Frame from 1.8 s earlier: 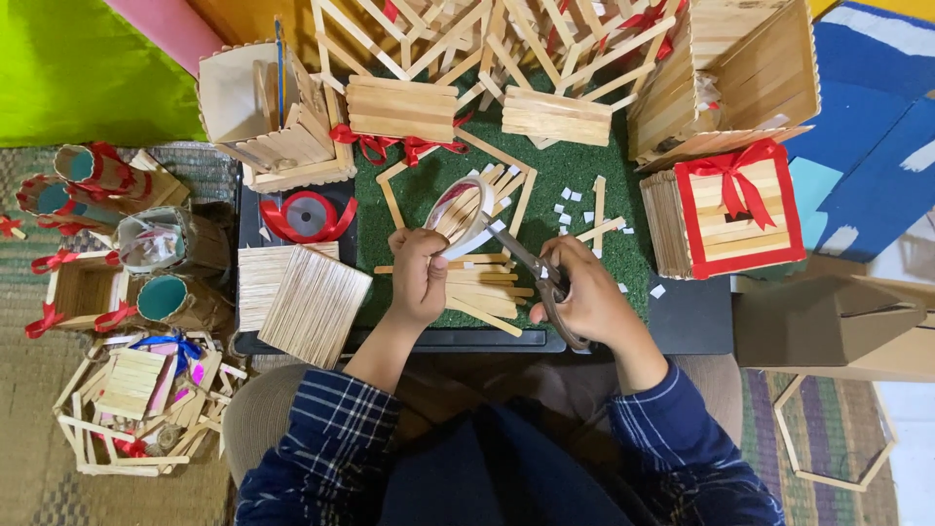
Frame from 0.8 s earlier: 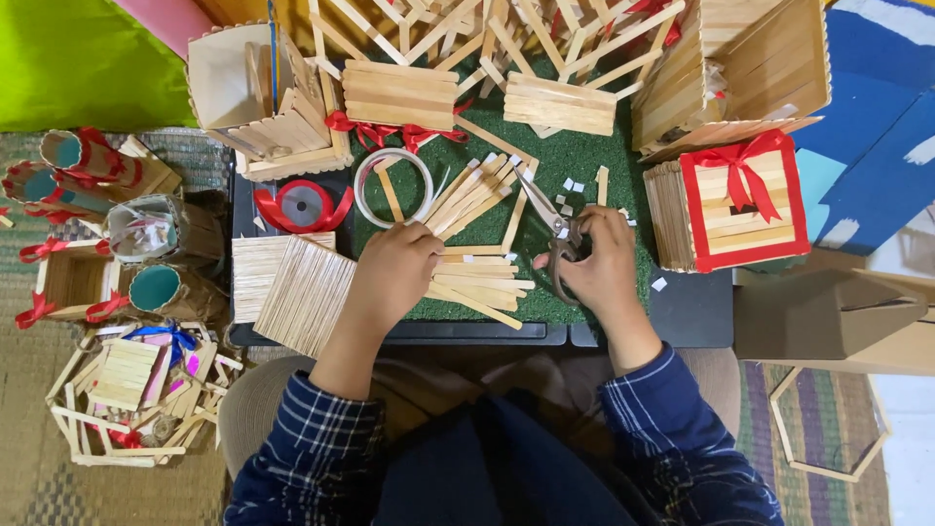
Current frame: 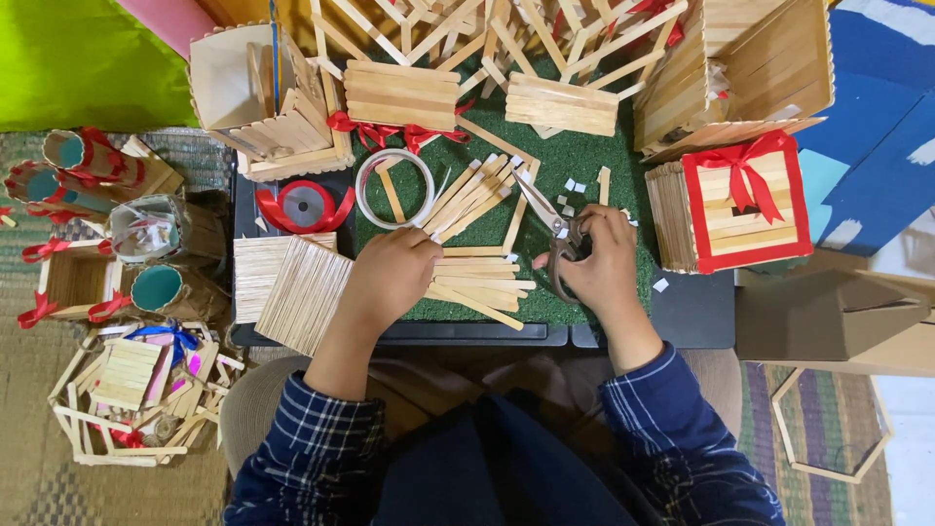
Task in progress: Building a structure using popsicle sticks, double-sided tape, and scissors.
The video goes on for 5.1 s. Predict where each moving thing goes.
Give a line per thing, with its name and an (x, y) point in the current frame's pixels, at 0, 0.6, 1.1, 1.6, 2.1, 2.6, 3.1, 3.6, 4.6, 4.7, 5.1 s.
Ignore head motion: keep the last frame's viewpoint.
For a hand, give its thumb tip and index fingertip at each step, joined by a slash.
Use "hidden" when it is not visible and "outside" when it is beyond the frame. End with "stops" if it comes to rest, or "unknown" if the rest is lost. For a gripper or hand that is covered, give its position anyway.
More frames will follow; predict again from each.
white double-sided tape roll: (394, 188) (394, 188) (394, 188) (394, 188) (394, 188) (394, 188) (394, 188) (394, 188) (393, 190) (393, 189) (425, 183)
metal scissors with dark handles: (560, 231) (547, 244) (509, 270) (509, 274) (508, 276) (507, 277) (557, 256) (568, 245) (575, 240) (573, 242) (545, 254)
wooden popsicle stick: hidden (408, 214) (395, 220) (398, 231) (396, 231) (396, 232) (395, 199) (471, 219) stops
left hand: (434, 257)/(437, 255) (410, 211)/(424, 201) (383, 211)/(379, 205) (409, 224)/(392, 218) (445, 245)/(396, 221) (444, 250)/(400, 219) (414, 217)/(410, 176) (459, 218)/(464, 208) (432, 223)/(416, 213) (419, 214)/(416, 210) (410, 225)/(426, 221)
right hand: (528, 254)/(578, 237) (538, 255)/(572, 248) (523, 289)/(537, 265) (522, 295)/(534, 271) (520, 301)/(531, 272) (522, 299)/(531, 273) (522, 276)/(562, 254) (528, 261)/(579, 248) (536, 257)/(581, 245) (531, 260)/(578, 247) (518, 314)/(556, 261)

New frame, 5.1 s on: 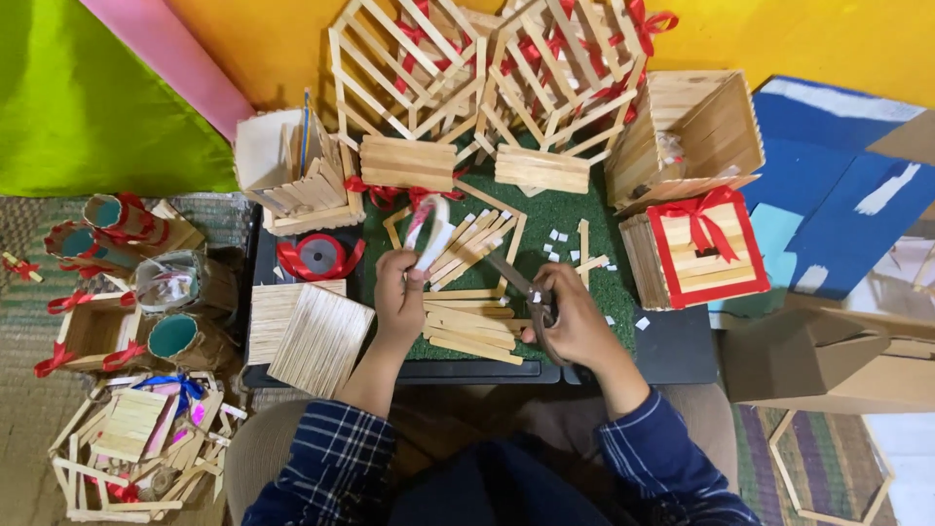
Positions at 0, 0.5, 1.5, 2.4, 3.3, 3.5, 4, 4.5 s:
white double-sided tape roll: (428, 234) (447, 248) (406, 235) (412, 246) stops
metal scissors with dark handles: (533, 295) (529, 298) (548, 283) (551, 288) (509, 317) (508, 317) (511, 322) (538, 306)
wooden popsicle stick: hidden hidden hidden (464, 300) (412, 306) (412, 308) (412, 314) (424, 313)
left hand: (415, 269)/(429, 267) (428, 282)/(442, 272) (421, 262)/(424, 259) (464, 312)/(476, 302) (431, 306)/(444, 302) (435, 310)/(446, 304) (442, 312)/(448, 312) (459, 305)/(458, 306)
right hand: (511, 349)/(544, 302) (506, 346)/(542, 300) (522, 301)/(561, 285) (526, 299)/(566, 292) (526, 328)/(532, 303) (524, 323)/(532, 304) (526, 331)/(530, 305) (536, 305)/(557, 304)

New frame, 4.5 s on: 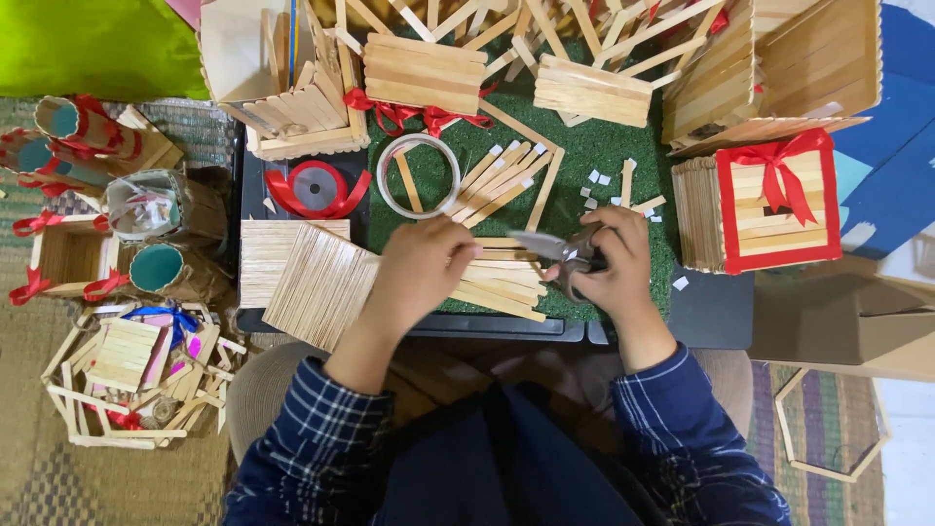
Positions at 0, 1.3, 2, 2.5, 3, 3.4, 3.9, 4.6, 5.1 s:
white double-sided tape roll: (418, 177) (483, 194) (486, 197) (423, 164) (399, 180) stops
metal scissors with dark handles: (564, 253) (567, 246) (567, 250) (577, 241) (580, 236) (579, 237) (557, 239) (538, 242) (537, 242)
wooden popsicle stick: (431, 254) (440, 254) (440, 254) hidden hidden hidden (428, 191) (414, 193) (417, 200)
left hand: (472, 248)/(471, 248) (469, 239)/(477, 239) (473, 242)/(479, 237) (444, 211)/(445, 206) (438, 258)/(449, 245) (427, 249)/(438, 241) (438, 204)/(442, 191) (411, 185)/(426, 175) (434, 194)/(430, 185)
right hand: (562, 251)/(587, 252) (541, 298)/(576, 248) (544, 303)/(575, 254) (543, 273)/(583, 243) (545, 262)/(593, 238) (544, 263)/(592, 241) (543, 251)/(579, 240) (544, 264)/(563, 237) (544, 267)/(562, 239)

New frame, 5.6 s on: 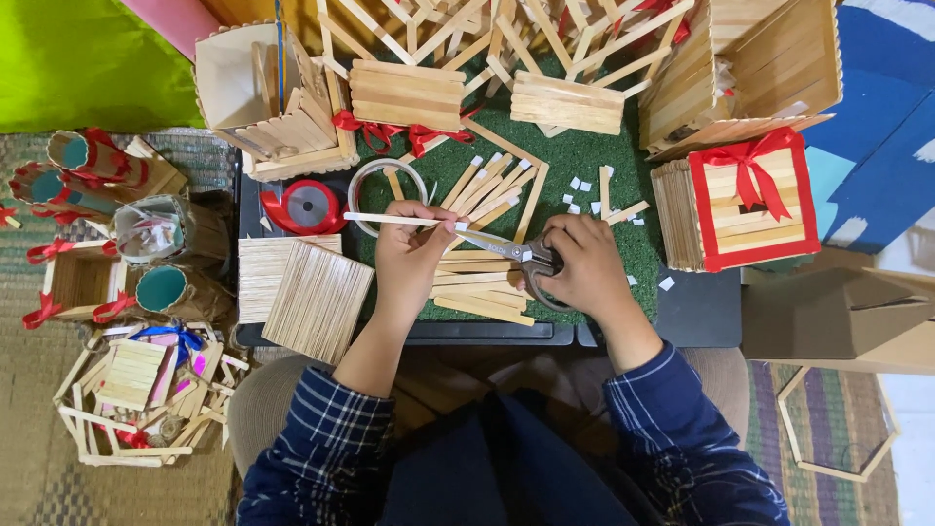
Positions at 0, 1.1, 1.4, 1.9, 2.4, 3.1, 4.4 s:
white double-sided tape roll: (387, 197) (387, 197) (387, 197) (387, 197) (387, 197) (387, 197) (454, 203)
metal scissors with dark handles: (523, 254) (525, 260) (525, 262) (525, 262) (525, 261) (571, 252) (542, 263)
wooden popsicle stick: (405, 221) (408, 228) (406, 232) (406, 230) (404, 231) (479, 230) (484, 228)
left hand: (451, 222)/(429, 216) (457, 233)/(443, 230) (456, 234)/(443, 232) (461, 241)/(442, 234) (463, 241)/(440, 235) (455, 224)/(465, 195) (437, 244)/(446, 235)
right hand: (532, 274)/(548, 249) (534, 282)/(549, 255) (533, 285)/(546, 259) (533, 287)/(546, 258) (535, 285)/(548, 257) (537, 272)/(581, 251) (518, 315)/(553, 257)

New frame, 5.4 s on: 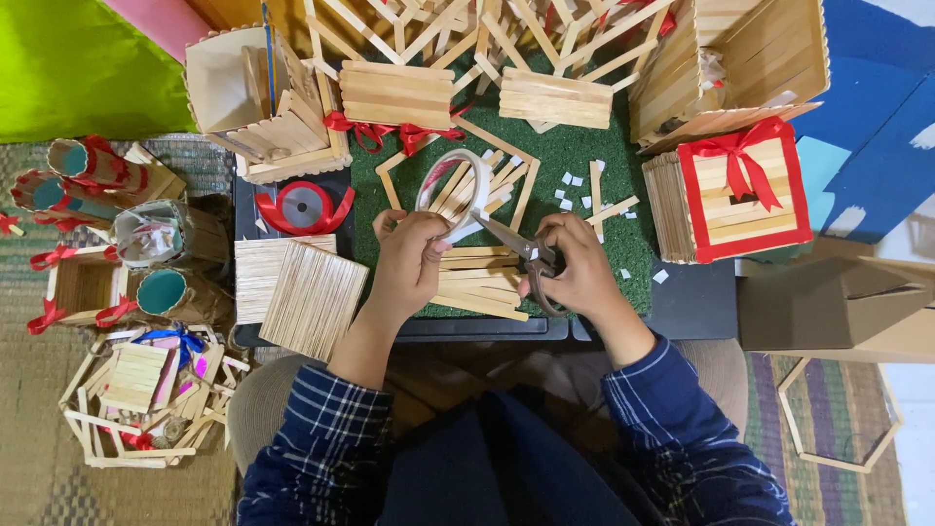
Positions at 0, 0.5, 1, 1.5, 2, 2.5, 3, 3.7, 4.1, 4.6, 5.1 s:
white double-sided tape roll: (453, 194) (389, 188) stops
metal scissors with dark handles: (530, 253) (558, 230) (558, 232) (559, 233) (559, 233) (518, 260) (511, 264) (509, 268) stops
wooden popsicle stick: hidden hidden (448, 260) (427, 264) (418, 255) (409, 245) (402, 249) (404, 257) (403, 260) (404, 263) hidden
left hand: (446, 238)/(453, 233) (414, 225)/(415, 200) (483, 284)/(486, 277) (465, 262)/(472, 264) (453, 260)/(466, 259) (415, 246)/(426, 235) (405, 239)/(424, 241) (420, 255)/(439, 248) (432, 259)/(440, 253) (438, 255)/(437, 260) (432, 244)/(438, 249)
right hand: (506, 290)/(545, 253) (523, 260)/(570, 236) (523, 261)/(571, 237) (522, 261)/(572, 236) (521, 261)/(570, 238) (522, 277)/(540, 251) (522, 278)/(532, 251) (521, 282)/(531, 255) stops

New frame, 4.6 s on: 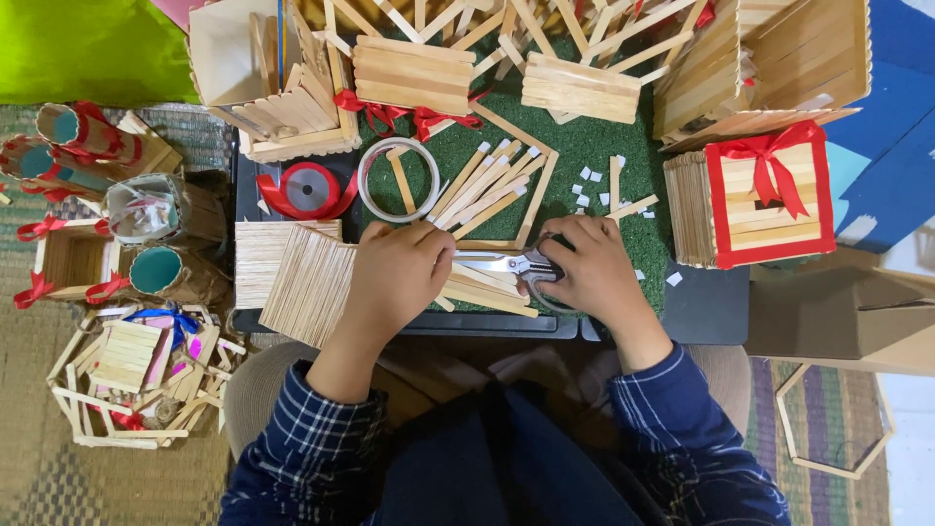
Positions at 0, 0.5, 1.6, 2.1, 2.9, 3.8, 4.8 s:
white double-sided tape roll: (397, 180) (397, 180) (446, 165) (467, 182) (392, 174) (390, 184) (390, 184)
metal scissors with dark handles: (520, 264) (519, 266) (551, 245) (541, 247) (566, 231) (546, 238) (523, 250)
wooden popsicle stick: (413, 253) hidden (444, 255) (444, 255) (444, 255) (398, 183) (399, 208)
left hand: (449, 246)/(447, 251) (444, 235)/(450, 241) (438, 205)/(440, 202) (458, 228)/(463, 220) (414, 206)/(409, 203) (423, 204)/(395, 178) (445, 212)/(432, 208)
right hand: (535, 279)/(543, 251) (532, 281)/(543, 254) (522, 289)/(564, 245) (511, 292)/(557, 241) (532, 255)/(581, 234) (529, 252)/(566, 238) (533, 270)/(549, 242)

